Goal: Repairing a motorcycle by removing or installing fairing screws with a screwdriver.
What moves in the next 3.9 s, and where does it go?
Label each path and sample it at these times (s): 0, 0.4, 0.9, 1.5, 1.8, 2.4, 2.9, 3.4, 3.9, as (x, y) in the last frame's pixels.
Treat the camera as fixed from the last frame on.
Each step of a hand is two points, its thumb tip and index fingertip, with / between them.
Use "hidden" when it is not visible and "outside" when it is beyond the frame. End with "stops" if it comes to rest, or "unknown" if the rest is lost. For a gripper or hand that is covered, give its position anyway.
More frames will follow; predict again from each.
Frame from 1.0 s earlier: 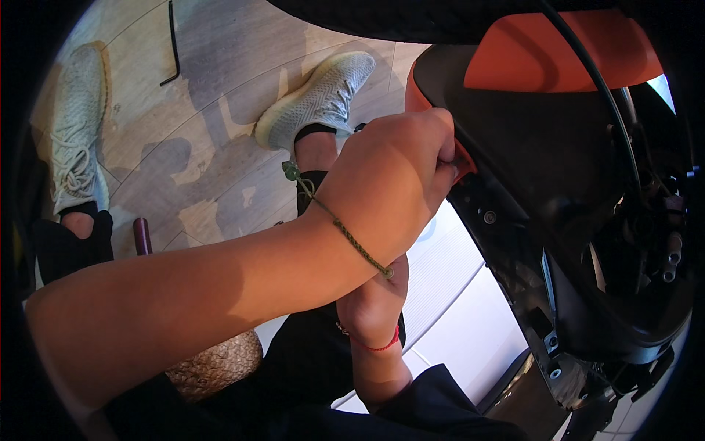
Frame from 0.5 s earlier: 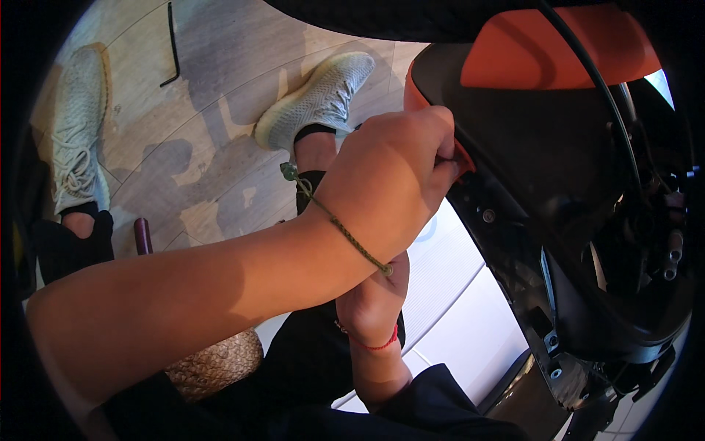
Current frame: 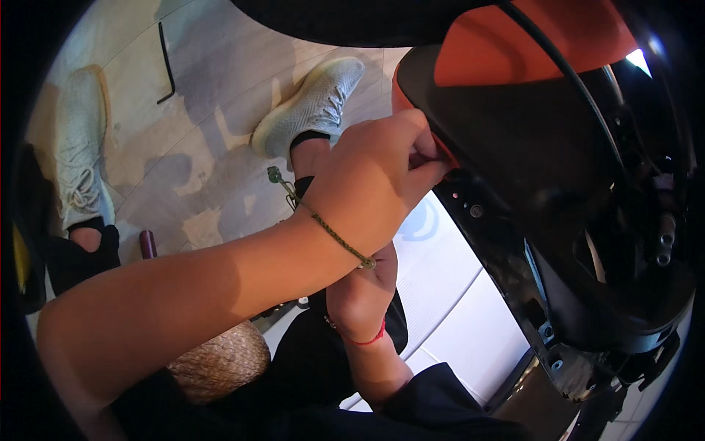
black-handled screwdriver: hidden (413, 172) (410, 170) (411, 172) (413, 171) (411, 172) (411, 172) (402, 178) (400, 186)
left hand: (431, 169)/(418, 159) (409, 186)/(400, 182) (408, 182)/(401, 187) (407, 185)/(400, 186) (413, 185)/(401, 182) (406, 185)/(399, 189) (403, 188)/(391, 188) (394, 190)/(384, 185) (392, 204)/(379, 194)
right hand: (344, 237)/(345, 207) (345, 231)/(341, 201) (347, 235)/(345, 199) (354, 230)/(349, 195) (347, 224)/(349, 199) (352, 220)/(345, 195) (360, 214)/(368, 193) (351, 215)/(348, 210) (340, 218)/(346, 216)

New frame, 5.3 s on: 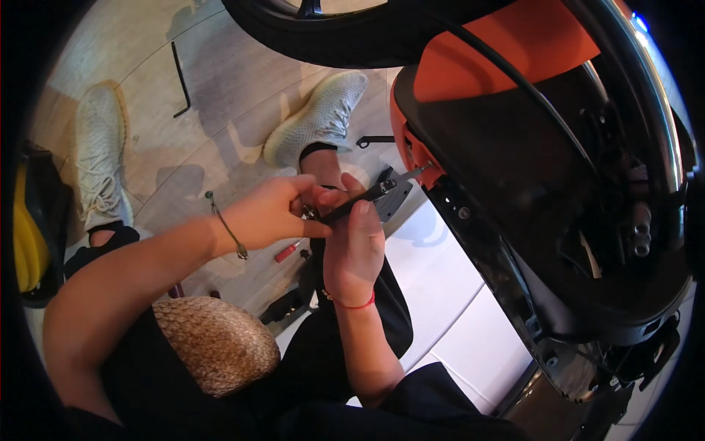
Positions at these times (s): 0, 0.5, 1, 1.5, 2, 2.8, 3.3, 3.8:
black-handled screwdriver: (368, 196) (367, 196) (362, 204) (371, 205) (372, 216) (369, 209) (369, 203) (373, 214)
left hand: (328, 231)/(324, 215) (321, 219)/(319, 294) (331, 248)/(320, 279) (324, 263)/(291, 248) (325, 243)/(308, 273) (335, 247)/(312, 278) (322, 247)/(308, 222) (333, 252)/(308, 270)
right hand: (368, 203)/(341, 186) (371, 200)/(353, 187) (387, 205)/(350, 184) (395, 199)/(379, 177) (408, 209)/(384, 181) (395, 210)/(370, 182) (380, 200)/(369, 173) (403, 211)/(380, 171)

